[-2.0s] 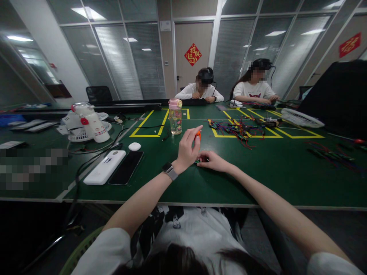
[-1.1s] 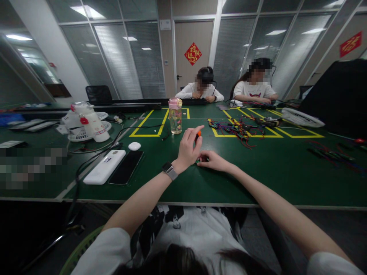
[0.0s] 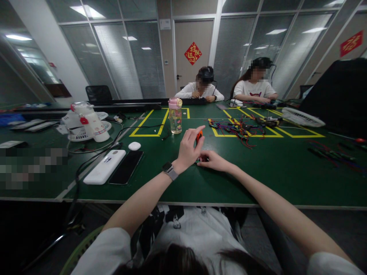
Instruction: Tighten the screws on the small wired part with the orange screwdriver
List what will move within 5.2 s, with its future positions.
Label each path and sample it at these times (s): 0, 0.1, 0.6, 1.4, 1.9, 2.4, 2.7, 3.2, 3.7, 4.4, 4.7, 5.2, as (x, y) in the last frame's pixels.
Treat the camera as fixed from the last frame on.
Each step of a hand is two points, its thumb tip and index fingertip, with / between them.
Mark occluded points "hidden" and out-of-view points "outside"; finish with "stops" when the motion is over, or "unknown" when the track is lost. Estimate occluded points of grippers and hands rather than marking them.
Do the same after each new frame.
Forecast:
left hand: (203, 137)/(205, 127) (202, 137)/(205, 127) (202, 137)/(205, 127) (204, 139)/(208, 128) (199, 136)/(204, 124) (198, 134)/(203, 126) (201, 135)/(202, 128) (199, 134)/(201, 127) (199, 134)/(201, 127) (202, 135)/(201, 130) (193, 133)/(200, 127) (193, 133)/(200, 124)

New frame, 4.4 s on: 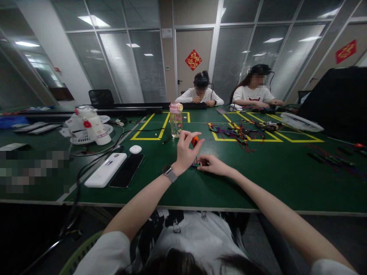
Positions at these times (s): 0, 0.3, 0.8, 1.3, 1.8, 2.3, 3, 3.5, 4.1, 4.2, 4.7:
left hand: (202, 140)/(201, 134) (194, 137)/(200, 132) (194, 137)/(200, 128) (195, 138)/(201, 130) (200, 139)/(202, 133) (201, 140)/(201, 134) (194, 139)/(201, 132) stops

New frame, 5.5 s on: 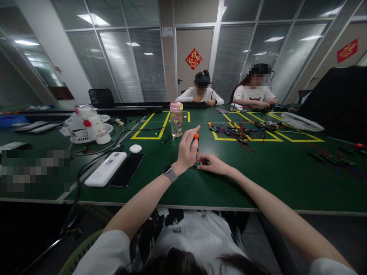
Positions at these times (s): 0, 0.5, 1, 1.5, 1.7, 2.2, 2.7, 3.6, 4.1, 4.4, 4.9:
left hand: (196, 139)/(201, 128) (201, 140)/(201, 131) (203, 140)/(200, 130) (199, 139)/(200, 128) (200, 139)/(201, 130) (205, 141)/(200, 131) (204, 141)/(202, 131) (201, 140)/(202, 130) (199, 140)/(202, 131) (201, 140)/(203, 130) (203, 141)/(203, 128)

